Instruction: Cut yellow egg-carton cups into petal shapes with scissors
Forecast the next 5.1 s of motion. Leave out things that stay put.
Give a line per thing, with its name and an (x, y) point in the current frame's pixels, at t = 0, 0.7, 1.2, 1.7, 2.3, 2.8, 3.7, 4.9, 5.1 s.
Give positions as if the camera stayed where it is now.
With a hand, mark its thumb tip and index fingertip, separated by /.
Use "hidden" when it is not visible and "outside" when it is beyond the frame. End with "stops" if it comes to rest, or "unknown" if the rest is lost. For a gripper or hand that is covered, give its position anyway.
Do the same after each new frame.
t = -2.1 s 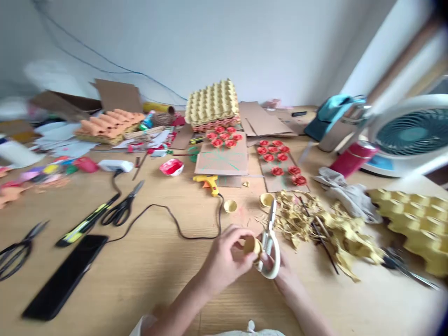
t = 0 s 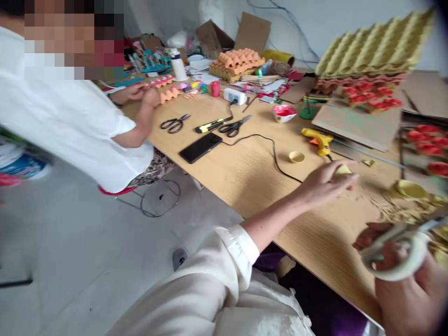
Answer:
white-handled scissors: (406, 245) (389, 250) (372, 249) (386, 248) (382, 251) (381, 253) (377, 257) (382, 256) (385, 256)
yellow egg-carton cup: (343, 172) (381, 178) (369, 187) (409, 188) (415, 189) (420, 190) (425, 193) (395, 186) (403, 189)
left hand: (357, 175)/(360, 168) (372, 172)/(360, 175) (363, 168)/(360, 183) (385, 194)/(382, 190) (393, 196)/(382, 196) (397, 197)/(385, 196) (447, 222)/(402, 222) (374, 183)/(363, 190) (376, 185)/(370, 193)
right hand: (386, 233)/(371, 228) (379, 251)/(364, 253) (364, 248)/(354, 253) (383, 251)/(356, 249) (370, 249)/(353, 250) (374, 251)/(361, 260) (369, 252)/(367, 267) (380, 259)/(354, 259) (385, 263)/(354, 256)

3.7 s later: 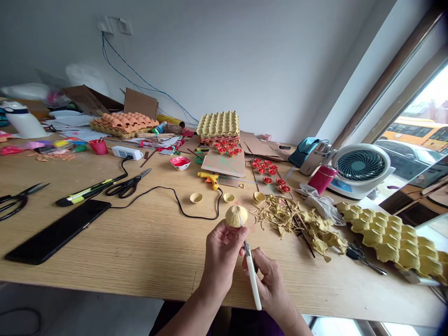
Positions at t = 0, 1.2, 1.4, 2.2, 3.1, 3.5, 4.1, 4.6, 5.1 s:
left hand: (250, 227)/(242, 234) (226, 214)/(226, 220) (225, 217)/(229, 221) (235, 226)/(233, 227) (237, 226)/(234, 228) (239, 226)/(236, 227) (240, 225)/(239, 225) (249, 227)/(239, 233) (239, 225)/(236, 227)
right hand: (245, 264)/(249, 276) (246, 267)/(243, 275) (247, 270)/(241, 273) (245, 272)/(240, 276) (245, 269)/(241, 274) (248, 267)/(247, 276) (247, 267)/(253, 279) (245, 268)/(251, 281) (243, 269)/(248, 282)

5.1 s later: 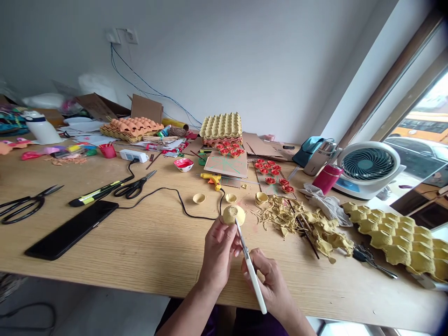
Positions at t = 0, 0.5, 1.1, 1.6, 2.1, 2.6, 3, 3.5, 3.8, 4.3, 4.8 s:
yellow egg-carton cup: (233, 216) (228, 212) (233, 215) (235, 217) (237, 218) (237, 216) (234, 218) (227, 210) (224, 214) (234, 214) (235, 215)
left hand: (238, 224)/(237, 226) (222, 215)/(222, 219) (238, 224)/(234, 227) (242, 226)/(237, 230) (245, 225)/(239, 228) (244, 225)/(240, 225) (249, 225)/(242, 229) (230, 216)/(229, 216) (222, 217)/(224, 215) (230, 222)/(231, 224) (236, 223)/(235, 220)

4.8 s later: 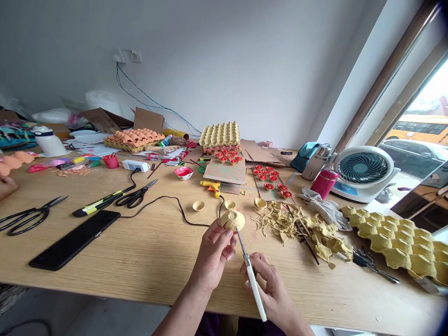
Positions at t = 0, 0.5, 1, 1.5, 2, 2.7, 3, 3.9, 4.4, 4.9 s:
left hand: (233, 229)/(232, 226) (234, 236)/(233, 235) (234, 234)/(234, 234) (235, 238)/(234, 237) (234, 234)/(235, 233) (236, 232)/(237, 229) (235, 229)/(236, 230) (217, 225)/(220, 220) (229, 231)/(228, 232) (233, 231)/(233, 230)

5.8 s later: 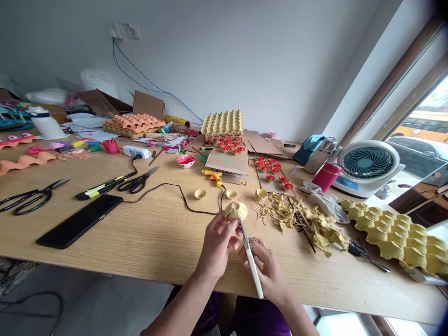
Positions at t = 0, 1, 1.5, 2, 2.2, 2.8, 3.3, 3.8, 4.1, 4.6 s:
white-handled scissors: (249, 254) (250, 253) (253, 243) (255, 242) (255, 241) hidden hidden (261, 253) (255, 235) (251, 245)
yellow egg-carton cup: (236, 211) (233, 202) (198, 190) (206, 191) (209, 191) (218, 191) stops
yellow egg-carton cup: (200, 194) (200, 194) (200, 194) (201, 194) (201, 194) (202, 194) (205, 189) (229, 198) (232, 192) (240, 201)
left hand: (238, 221)/(238, 220) (238, 211)/(235, 212) (198, 193)/(196, 194) (216, 193)/(216, 197) (216, 194)/(216, 198) (203, 201)/(203, 197) (204, 191)/(201, 192) (223, 200)/(223, 200) (227, 194)/(227, 195) (234, 203)/(233, 205)
right hand: (243, 259)/(245, 264) (246, 255)/(250, 268) (249, 247)/(249, 259) stops

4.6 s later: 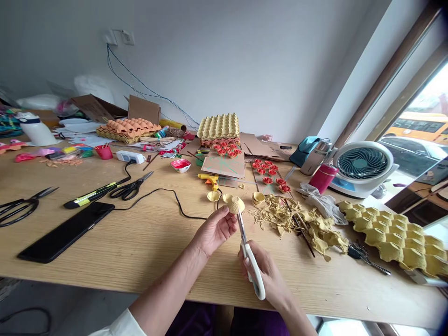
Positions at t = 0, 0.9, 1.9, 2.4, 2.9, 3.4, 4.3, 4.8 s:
left hand: (230, 208)/(229, 210) (232, 212)/(234, 213) (233, 212)/(235, 213) (239, 216)/(239, 215) (247, 221)/(240, 221) (237, 215)/(233, 217) (232, 212)/(233, 218) (239, 217)/(235, 217)
right hand: (244, 255)/(243, 264) (244, 256)/(245, 264) (248, 256)/(247, 267) (247, 252)/(249, 267) (244, 255)/(253, 268) (243, 258)/(246, 268) stops

